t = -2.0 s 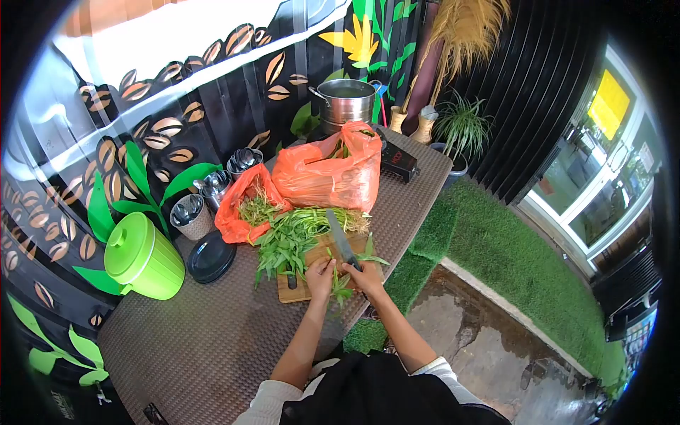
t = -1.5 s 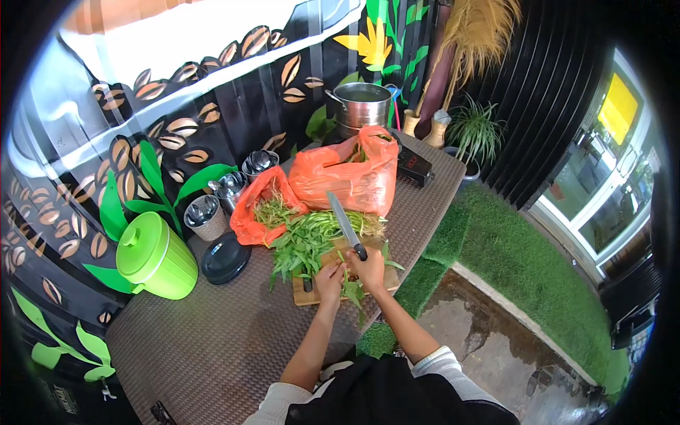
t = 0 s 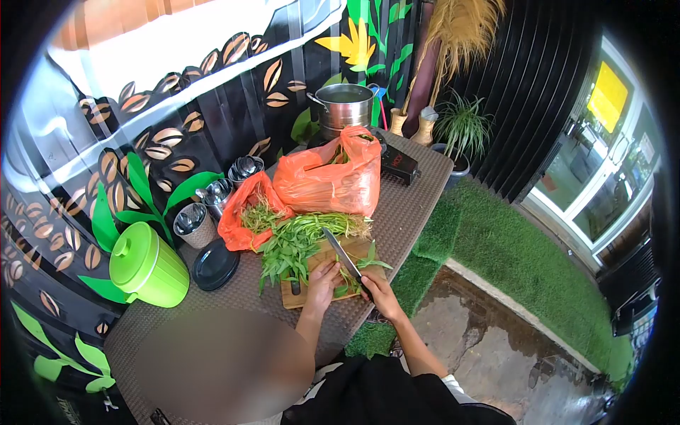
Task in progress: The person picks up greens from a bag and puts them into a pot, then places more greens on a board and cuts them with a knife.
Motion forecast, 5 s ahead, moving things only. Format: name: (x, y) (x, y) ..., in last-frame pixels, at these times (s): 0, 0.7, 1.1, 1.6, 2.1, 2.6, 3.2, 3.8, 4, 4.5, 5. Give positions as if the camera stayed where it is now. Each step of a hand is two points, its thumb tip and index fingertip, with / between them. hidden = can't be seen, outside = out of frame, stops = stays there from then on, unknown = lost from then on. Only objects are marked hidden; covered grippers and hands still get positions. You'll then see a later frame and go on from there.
black-handled kitchen knife: (347, 262) (343, 260) (346, 261) (342, 267) (341, 264) (344, 259) (339, 263) (341, 266) (346, 267) (334, 271) (337, 270)
water spinach stalk: (344, 283) (343, 280) (339, 277) (344, 268) (340, 267) (324, 268) (328, 265) (333, 265) (326, 270) stops
left hand: (337, 262)/(337, 256) (337, 263)/(338, 258) (337, 262)/(336, 258) (336, 265)/(334, 260) (339, 266)/(336, 262) (320, 255)/(314, 253) (329, 259)/(323, 254) (334, 261)/(329, 260) (324, 258)/(316, 258) (320, 259)/(311, 261) (320, 259)/(311, 259)
right hand: (363, 276)/(356, 273) (355, 274)/(348, 266) (353, 275)/(347, 266) (347, 276)/(344, 265) (344, 268)/(342, 259) (351, 268)/(347, 275) (346, 274)/(339, 273) (347, 267)/(340, 270) (355, 267)/(348, 277) (346, 279)/(338, 280) (349, 277)/(343, 284)

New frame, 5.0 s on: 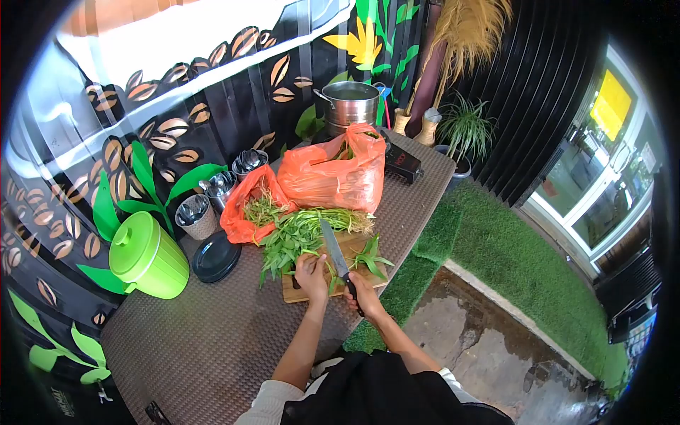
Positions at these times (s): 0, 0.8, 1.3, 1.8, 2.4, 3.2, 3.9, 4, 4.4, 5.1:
black-handled kitchen knife: (340, 265) (344, 262) (340, 254) (354, 255) (344, 260) (350, 262) (356, 230) (356, 226) (362, 228) (354, 243)
water spinach stalk: (324, 263) (330, 262) (334, 264) (314, 257) (329, 261) (333, 259) (326, 248) (332, 249) (348, 260) (350, 265)
left hand: (323, 253)/(314, 253) (331, 256)/(321, 254) (337, 263)/(333, 260) (323, 255)/(314, 253) (336, 258)/(328, 254) (337, 257)/(329, 255) (331, 254)/(324, 246) (336, 257)/(330, 247) (348, 263)/(346, 254) (347, 259)/(346, 252)
right hand: (351, 272)/(346, 278) (354, 271)/(348, 279) (349, 267)/(344, 264) (362, 260)/(352, 268) (348, 269)/(344, 259) (356, 268)/(350, 265) (354, 257)/(359, 256) (353, 253)/(358, 252) (352, 255)/(353, 255) (368, 256)/(362, 269)

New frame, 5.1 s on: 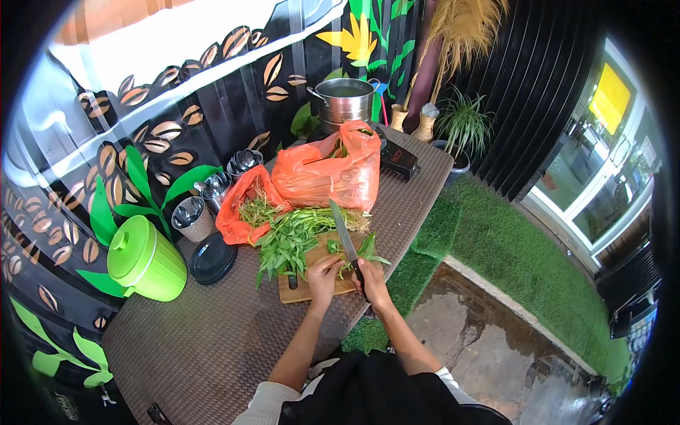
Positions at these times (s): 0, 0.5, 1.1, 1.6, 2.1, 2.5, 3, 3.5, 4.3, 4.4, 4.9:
black-handled kitchen knife: (347, 243) (344, 248) (343, 249) (341, 253) (349, 250) (343, 251) (343, 252) (342, 251) (342, 255) stops
right hand: (363, 257)/(356, 269) (361, 261)/(353, 269) (360, 262)/(350, 256) (356, 265)/(348, 258) (362, 266)/(354, 256) (358, 268)/(351, 255) (358, 269)/(351, 257) (358, 269)/(353, 259) (356, 272)/(351, 259) (356, 272)/(351, 259) (353, 278)/(348, 260)

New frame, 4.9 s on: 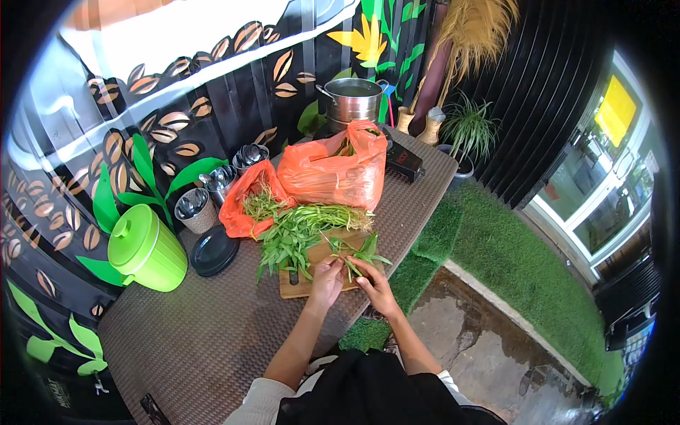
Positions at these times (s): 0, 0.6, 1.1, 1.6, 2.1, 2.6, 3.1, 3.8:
water spinach stalk: (347, 263) (348, 263) (349, 264) (350, 267) (349, 270) (349, 267) (323, 269) (340, 280)
left hand: (338, 255)/(342, 254) (337, 254)/(341, 250) (341, 255)/(344, 250) (339, 256)/(342, 251) (341, 259)/(343, 253) (342, 260)/(346, 252) (322, 258)/(320, 250) (341, 268)/(347, 272)
right hand: (355, 275)/(351, 257) (355, 274)/(352, 257) (357, 272)/(353, 257) (355, 273)/(351, 257) (354, 272)/(350, 257) (353, 268)/(352, 254) (353, 260)/(352, 274) (356, 272)/(352, 278)

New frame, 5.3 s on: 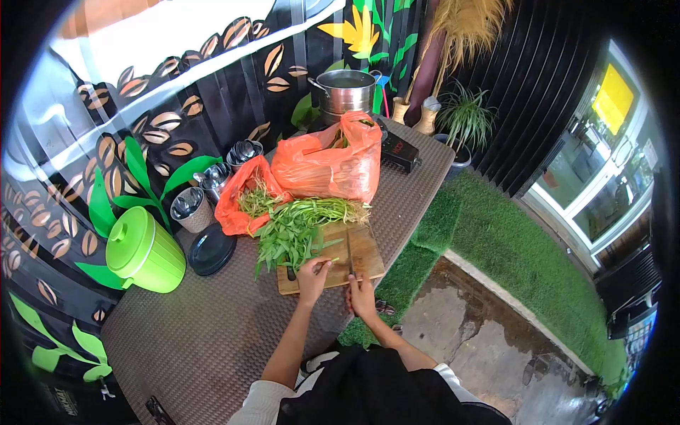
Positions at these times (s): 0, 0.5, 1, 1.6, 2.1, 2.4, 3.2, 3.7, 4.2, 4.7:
water spinach stalk: (328, 262) (349, 266) stops
left hand: (329, 260)/(329, 258) (350, 265)/(349, 261) (349, 266)/(347, 262) (348, 266)/(347, 261) (348, 266)/(348, 261) (347, 267)/(347, 262) (348, 265)/(346, 258) (346, 266)/(344, 260) (348, 266)/(348, 262) (350, 266)/(349, 262)
right hand: (350, 274)/(352, 278) (364, 274)/(372, 276) (361, 274)/(368, 276) (358, 271)/(364, 273) (355, 273)/(362, 277) (354, 272)/(362, 275) (353, 272)/(362, 276) (351, 276)/(359, 278) (357, 276)/(366, 277) (356, 275)/(365, 276)

